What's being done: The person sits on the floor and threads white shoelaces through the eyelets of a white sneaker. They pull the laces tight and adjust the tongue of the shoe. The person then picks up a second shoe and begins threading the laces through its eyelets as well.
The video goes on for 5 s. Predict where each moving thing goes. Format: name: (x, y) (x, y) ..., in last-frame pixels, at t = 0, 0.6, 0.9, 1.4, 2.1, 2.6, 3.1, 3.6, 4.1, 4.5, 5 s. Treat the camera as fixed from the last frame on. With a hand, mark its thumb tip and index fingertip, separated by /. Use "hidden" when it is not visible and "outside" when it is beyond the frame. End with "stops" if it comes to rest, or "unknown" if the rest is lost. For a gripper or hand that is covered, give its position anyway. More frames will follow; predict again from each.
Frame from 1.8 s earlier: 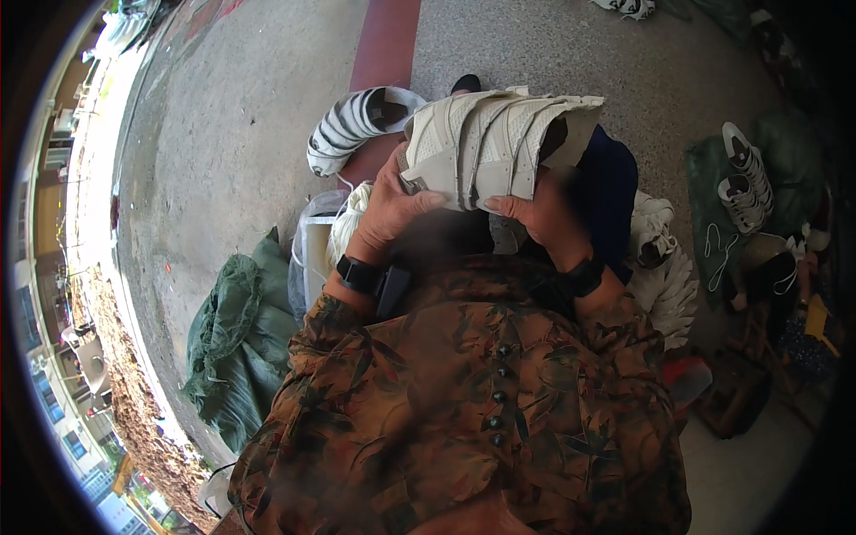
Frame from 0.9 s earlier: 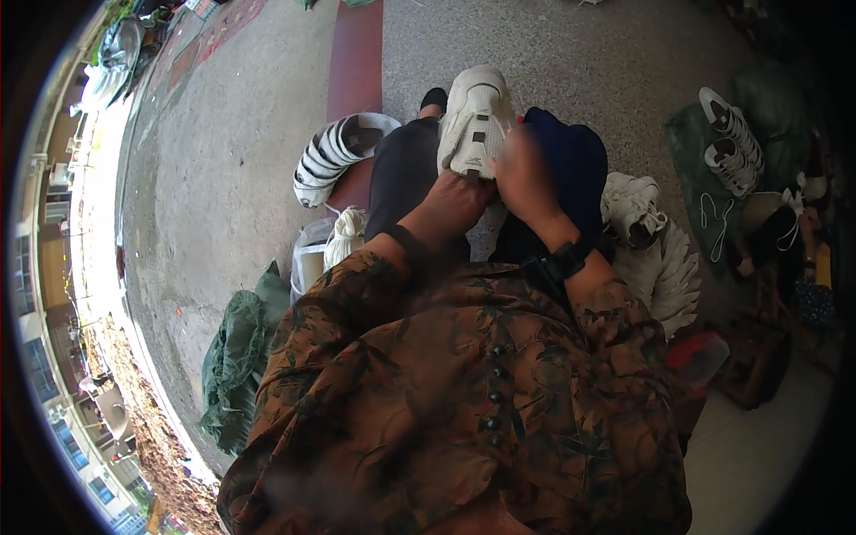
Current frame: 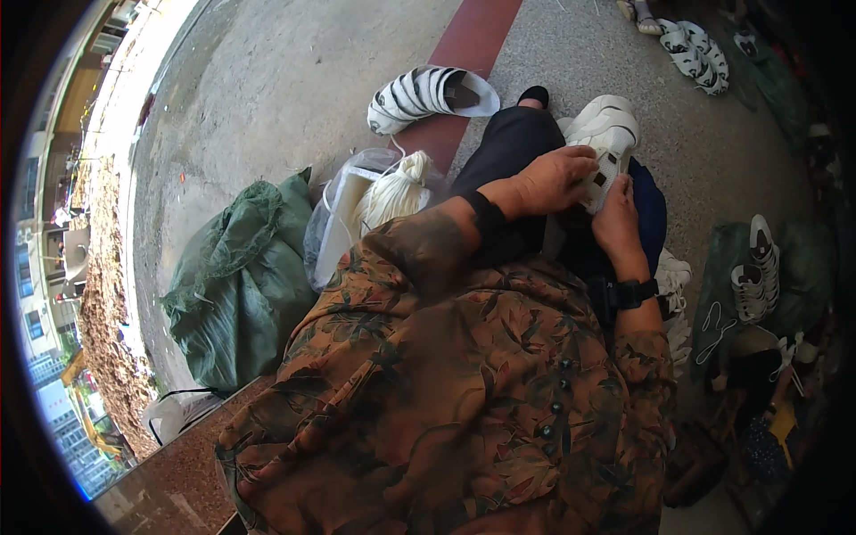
bundle of white shoelaces: (397, 191) (396, 185) (410, 167) (454, 170) (471, 182) (461, 179) (380, 179) (440, 175) (455, 186) (456, 190) (408, 196)
white shoelace: hidden hidden hidden hidden (524, 169) (539, 177) (762, 266) (611, 210) (610, 209) (609, 207) (636, 225)
white shoelace: hidden hidden hidden hidden hidden hidden hidden hidden hidden (498, 171) (554, 181)
left hand: (577, 181)/(588, 161) (416, 193)/(398, 177) (419, 178)/(407, 161) (460, 188)/(450, 152) (467, 197)/(457, 162) (456, 190)/(448, 160) (383, 179)/(373, 163) (450, 196)/(439, 155) (461, 201)/(454, 167) (460, 204)/(454, 171) (412, 200)/(403, 178)
right hand: (602, 203)/(618, 169) (643, 222)/(643, 204) (622, 198)/(620, 181) (488, 185)/(494, 165) (532, 171)/(530, 166) (572, 167)/(571, 191) unknown

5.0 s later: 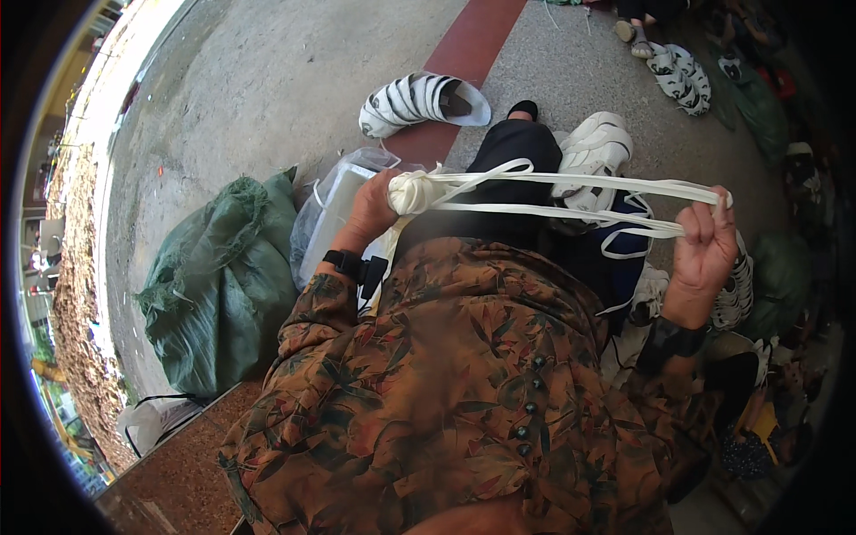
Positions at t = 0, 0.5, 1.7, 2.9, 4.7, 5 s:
stack of white sneaker uppers: (591, 167) (591, 167) (591, 167) (591, 167) (598, 150) (593, 150)
bundle of white shoelaces: (413, 195) (363, 200) hidden (415, 170) stops
white shoelace: (635, 230) (694, 254) (664, 248) (538, 269) (513, 169) (503, 170)
white shoelace: (562, 187) (672, 234) (659, 248) (535, 270) (580, 281) (580, 281)
left hand: (413, 201)/(405, 178) (345, 199)/(335, 186) (617, 219)/(625, 213) (501, 219)/(512, 208) (606, 185)/(613, 159) (598, 173)/(601, 155)
right hand: (722, 205)/(716, 197) (796, 281)/(794, 271) (688, 287)/(691, 275) (593, 302)/(596, 301) (592, 178)/(588, 177) (583, 169)/(577, 165)

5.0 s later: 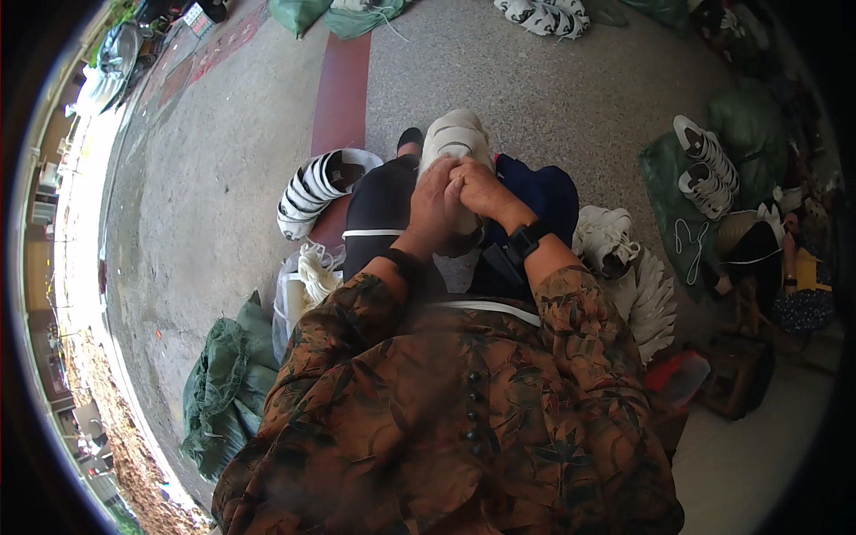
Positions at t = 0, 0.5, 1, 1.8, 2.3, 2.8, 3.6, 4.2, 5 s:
stack of white sneaker uppers: (455, 155) (458, 150) (455, 176) (452, 170) (453, 170) (453, 169) (461, 163) (458, 174) (455, 177)
white shoelace: (374, 233) (376, 230) (425, 243) (418, 242) (414, 237) (417, 239) (414, 224) (411, 210) (480, 177)
left hand: (460, 180)/(456, 159) (447, 176)/(445, 162) (444, 198)/(446, 194) (438, 181)/(434, 182) (438, 183)/(438, 183) (445, 181)/(441, 178) (441, 173)/(437, 173) (429, 181)/(429, 179) (292, 209)/(295, 211)
right hand: (449, 183)/(445, 181) (440, 186)/(435, 182) (475, 182)/(482, 184) (458, 175)/(460, 175) (459, 180)/(469, 173) (460, 183)/(466, 169) (452, 175)/(453, 170) (460, 182)/(462, 178) (727, 255)/(726, 256)

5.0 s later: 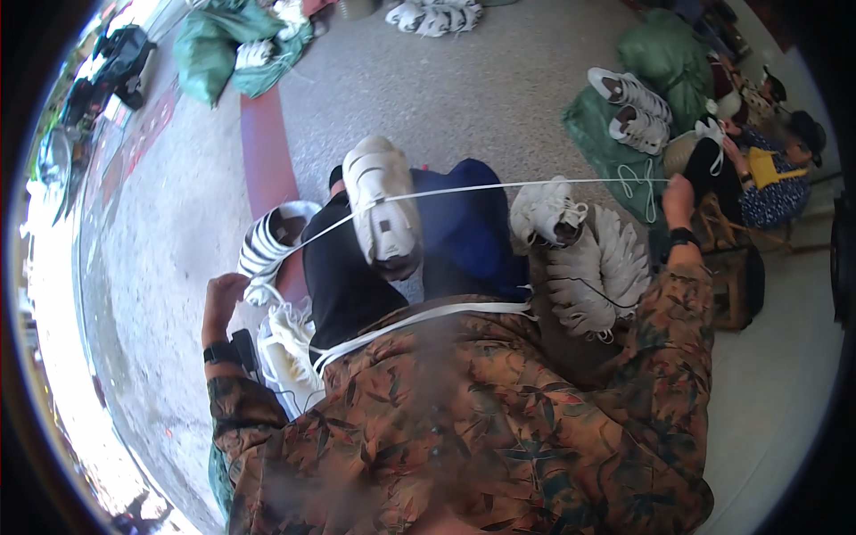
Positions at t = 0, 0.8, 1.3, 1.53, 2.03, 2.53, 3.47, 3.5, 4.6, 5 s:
stack of white sneaker uppers: (381, 205) (381, 205) (381, 205) (381, 205) (377, 204) (377, 205) (373, 188) (372, 188) (376, 204) (370, 202)
white shoelace: (401, 197) (354, 225) (353, 220) (360, 217) (355, 218) (356, 214) (347, 219) (346, 219) (353, 222) (336, 229)
left hand: (244, 282)/(247, 283) (233, 380)/(233, 382) (258, 322)/(262, 324) (323, 258)/(326, 261) (352, 243)/(352, 240) (356, 237)/(360, 231) (395, 227)/(394, 218) (395, 227)/(394, 217) (397, 287)/(394, 290) (288, 264)/(295, 265)
right hand: (671, 180)/(671, 182) (539, 190)/(545, 196) (424, 201)/(428, 201) (405, 187)/(409, 190) (395, 191)/(404, 192) (391, 187)/(398, 190) (400, 201)/(399, 197) (401, 199)/(398, 196) (399, 200)/(397, 195) (379, 216)/(384, 213)

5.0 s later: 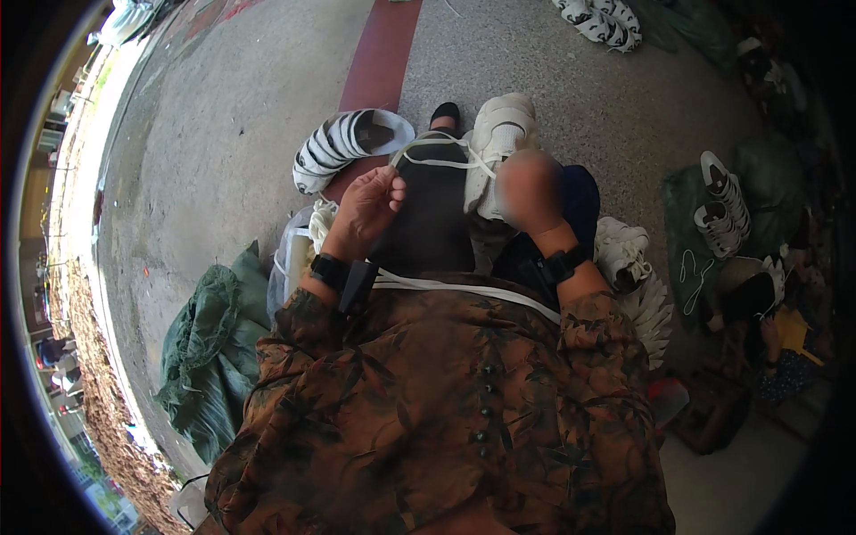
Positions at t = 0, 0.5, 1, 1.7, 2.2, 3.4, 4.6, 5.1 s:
white shoelace: (452, 160) (458, 149) (441, 145) (435, 144) (431, 139) (550, 156) (513, 165) (523, 164)
left hand: (384, 168)/(391, 173) (467, 158)/(466, 159) (485, 154)/(482, 148) (496, 169)/(489, 167) (480, 170)/(477, 170) (497, 200)/(495, 196) (507, 175)/(507, 168) (502, 208)/(508, 193)
right hand: (500, 173)/(505, 174) (504, 180)/(505, 169) (501, 181)/(500, 158) (505, 163)/(504, 158) (499, 162)/(501, 162) (611, 173)/(597, 172) (507, 187)/(496, 187) (558, 155)/(554, 165)

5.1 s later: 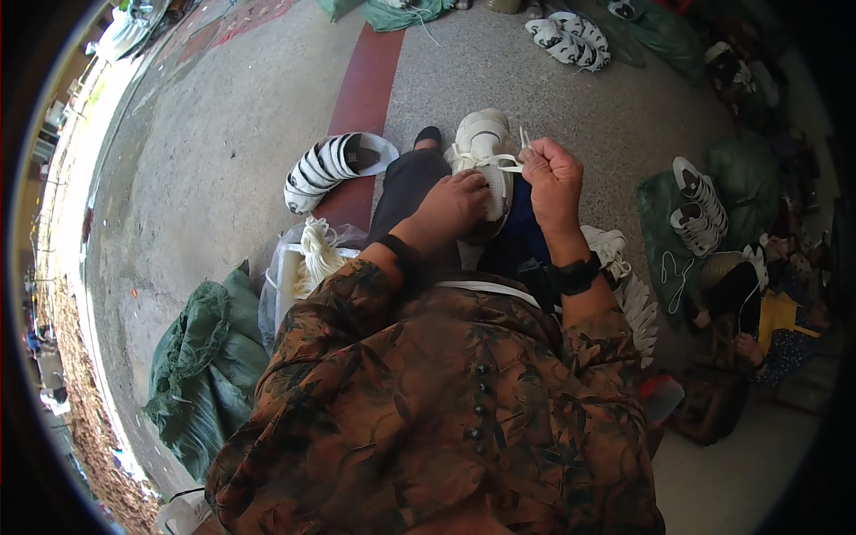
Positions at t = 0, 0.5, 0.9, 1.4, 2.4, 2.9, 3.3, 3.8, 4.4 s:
white shoelace: (498, 160) (653, 229) (649, 219) (637, 234) (648, 239) (678, 259) (455, 236) (456, 250) (462, 248)
left hand: (482, 210)/(486, 196) (468, 175)/(469, 166) (469, 155)/(467, 155) (482, 162)/(478, 160) (473, 145)/(471, 158) (494, 168)/(489, 149) (507, 222)/(495, 220) (500, 222)/(492, 222) (500, 217)/(489, 223)

